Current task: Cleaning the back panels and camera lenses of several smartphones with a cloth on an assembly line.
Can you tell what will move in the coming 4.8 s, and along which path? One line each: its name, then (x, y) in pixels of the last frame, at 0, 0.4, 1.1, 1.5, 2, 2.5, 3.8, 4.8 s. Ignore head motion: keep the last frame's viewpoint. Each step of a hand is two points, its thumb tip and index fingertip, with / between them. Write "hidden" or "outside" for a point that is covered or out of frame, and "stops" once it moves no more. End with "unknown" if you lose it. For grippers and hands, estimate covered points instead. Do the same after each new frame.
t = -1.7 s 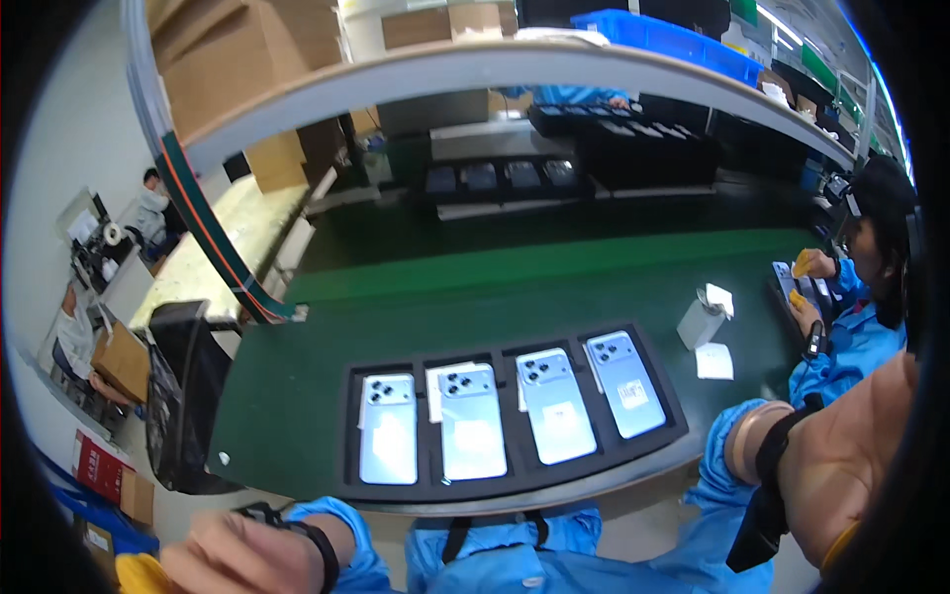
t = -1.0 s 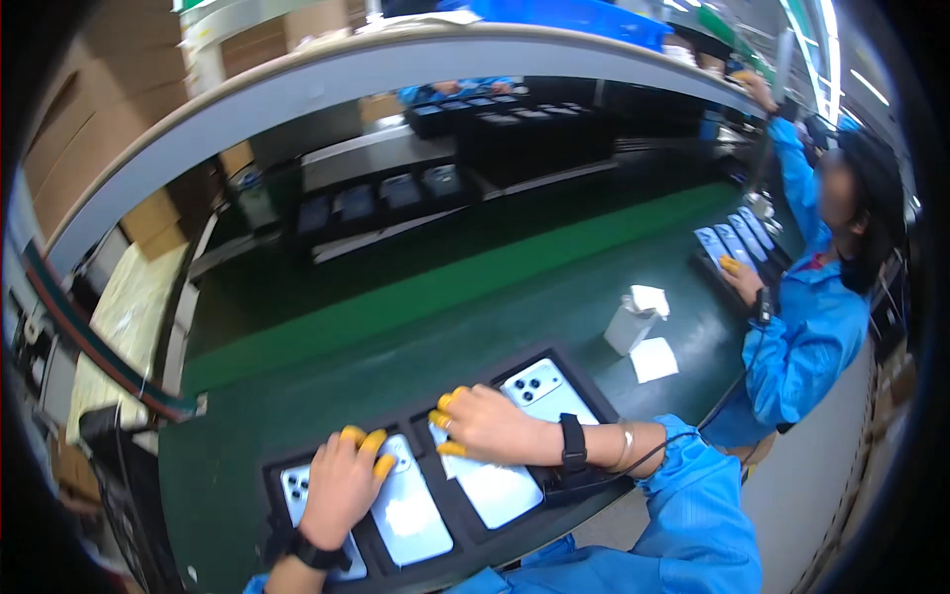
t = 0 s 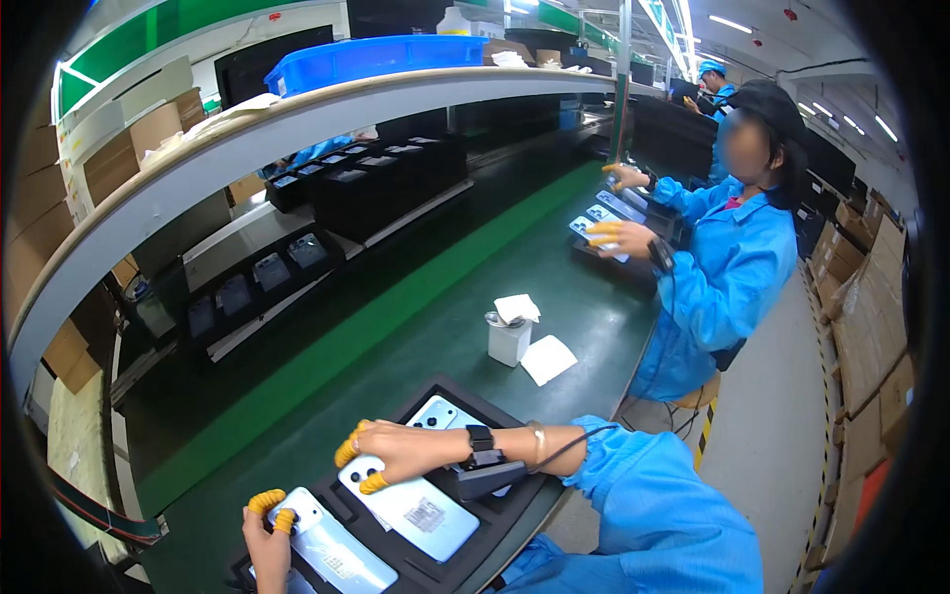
light blue smartphone: (297, 584) (297, 584) outside outside (272, 577) stops
light blue smartphone: (335, 546) (316, 540) stops
light blue smartphone: (413, 506) (389, 488) (380, 484) stops
light blue smartphone: (450, 420) (450, 420) (467, 460) (473, 453) (441, 427) stops
clear protective films: hidden hidden hidden hidden hidden hidden (448, 413) (303, 528)
left hand: (290, 513)/(279, 499) (253, 531)/(250, 521) (263, 561)/(256, 549) (255, 553)/(246, 547) (409, 533)/(383, 521) (411, 543)/(404, 540) (477, 472)/(464, 459) (364, 591)/(346, 585)
right hand: (368, 487)/(342, 459) (375, 459)/(364, 436) (417, 433)/(418, 411) (424, 424)/(416, 399) (418, 504)/(385, 491) (450, 526)/(403, 506) (482, 440)/(465, 429) (370, 561)/(339, 542)

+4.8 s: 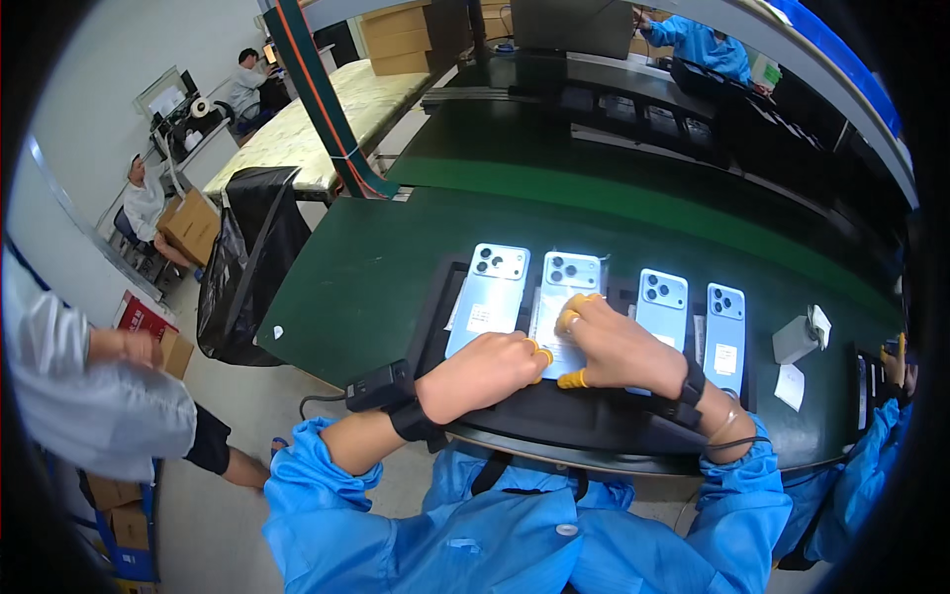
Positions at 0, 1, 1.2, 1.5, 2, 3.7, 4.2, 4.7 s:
clear protective films: (561, 294) (512, 228) (498, 275) (495, 277) (500, 219) (229, 263) (227, 255) hidden
left hand: (533, 380)/(530, 362) (479, 361)/(472, 330) (443, 375)/(448, 350) (443, 358)/(444, 345) (486, 386)/(483, 348) (230, 281)/(231, 283) (220, 279)/(222, 271) (187, 263)/(190, 265)
right hand: (570, 366)/(571, 330) (508, 264)/(503, 246) (485, 344)/(486, 323) (471, 374)/(483, 333) (517, 224)/(512, 214) unknown

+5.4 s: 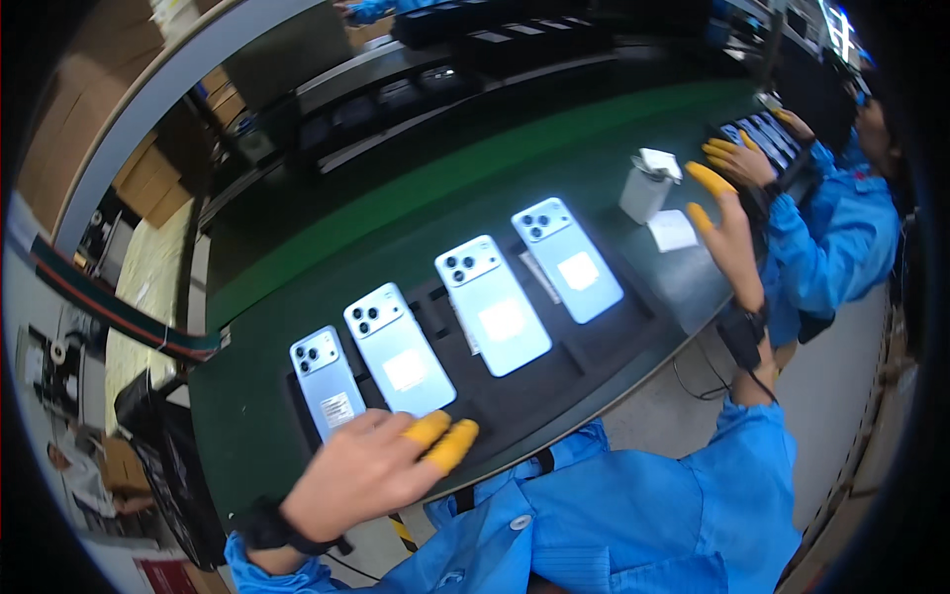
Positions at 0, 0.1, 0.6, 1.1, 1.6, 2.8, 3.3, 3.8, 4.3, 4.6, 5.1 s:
white cleaning cloth: (659, 163) (659, 163) (658, 165) (600, 190) (518, 240) (538, 241) (518, 251) (527, 245) (496, 251) (511, 262) (496, 249)
left hand: (425, 456)/(450, 433) (481, 443)/(498, 426) (568, 429)/(556, 404) (534, 456)/(529, 439) (572, 384)/(557, 353) (563, 375)/(567, 340) (557, 376)/(565, 340) (555, 374)/(565, 339) (550, 374)/(560, 339) (557, 372)/(554, 352) (549, 375)/(559, 342)
right hand: (695, 213)/(697, 177) (685, 204)/(683, 164) (672, 181)/(669, 165) (626, 172)/(598, 171) (534, 245)/(522, 235) (553, 254)/(546, 251) (538, 267)/(528, 267) (545, 258)/(537, 260) (518, 265)/(509, 256) (532, 278)/(529, 281) (513, 272)/(500, 262)

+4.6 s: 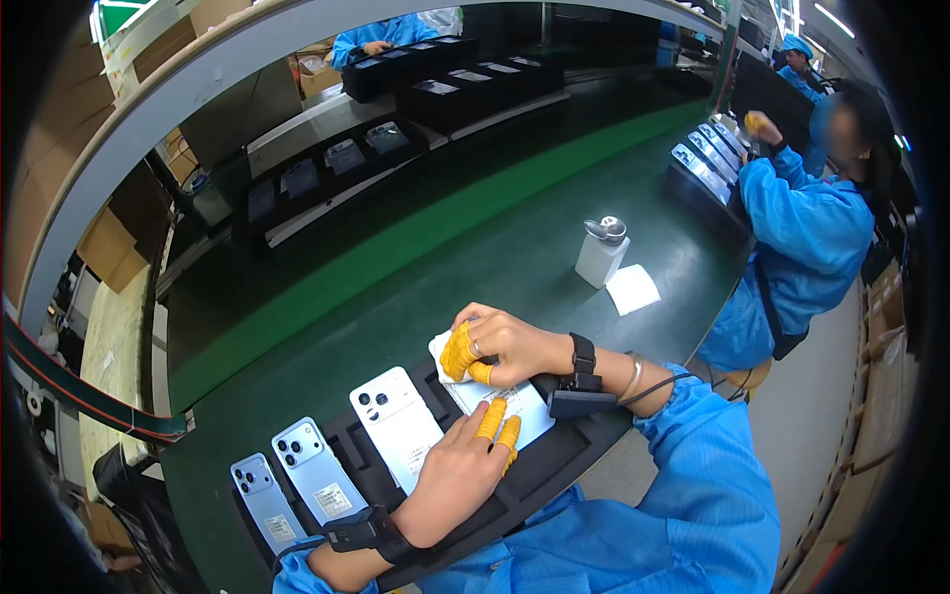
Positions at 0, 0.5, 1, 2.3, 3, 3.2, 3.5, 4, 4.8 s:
white cleaning cloth: (445, 356) (430, 342) (467, 314) (470, 318) (482, 319) (447, 354) (477, 331) (468, 338) (475, 349)
left hand: (507, 456)/(502, 437) (500, 458)/(507, 426) (500, 457)/(506, 425) (501, 457)/(507, 425) (505, 451)/(513, 419) stops
right hand: (473, 365)/(469, 368) (453, 359)/(437, 350) (478, 326)/(466, 323) (479, 328)/(467, 322) (488, 323)/(478, 318) (469, 356)/(455, 356) (501, 325)/(486, 325) (493, 332)/(476, 334) (491, 342)/(478, 342)

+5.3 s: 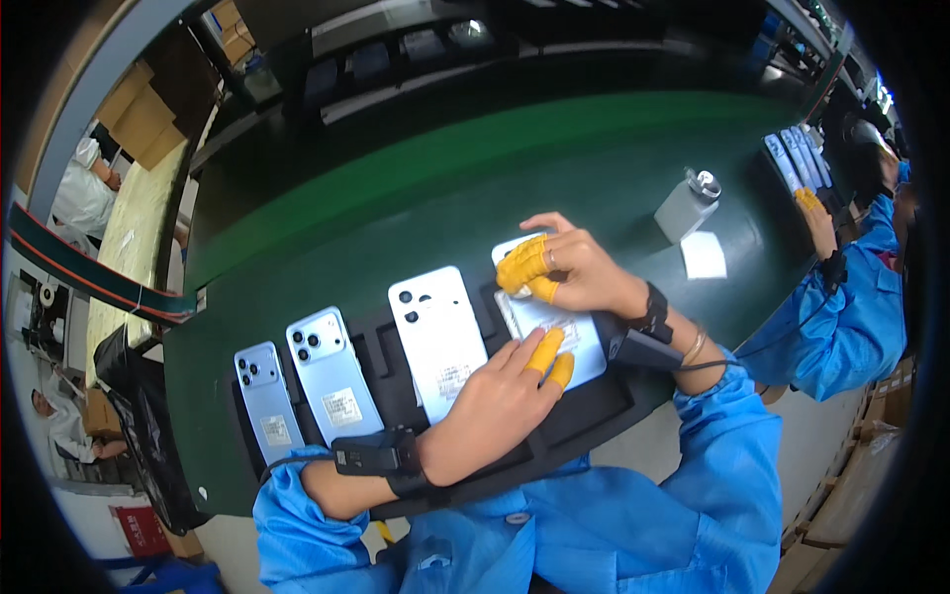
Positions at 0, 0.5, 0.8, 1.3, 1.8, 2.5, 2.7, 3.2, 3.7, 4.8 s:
white cleaning cloth: (514, 279) (552, 230) (566, 234) (561, 212) (556, 262) (557, 234) (520, 284) (510, 283) (549, 250) (532, 246)
left hand: (547, 393)/(563, 362) (538, 401)/(553, 376) (536, 408)/(550, 386) (541, 410)/(555, 385) (540, 409)/(549, 385) (532, 404)/(545, 385) stops
right hand: (535, 280)/(521, 278) (571, 234)/(554, 217) (575, 245)/(561, 222) (570, 232)/(562, 211) (575, 262)/(568, 261) (578, 242)/(566, 230) (556, 289)/(550, 287) (549, 272)/(539, 262) (573, 245)/(562, 231) (556, 245)/(541, 228)

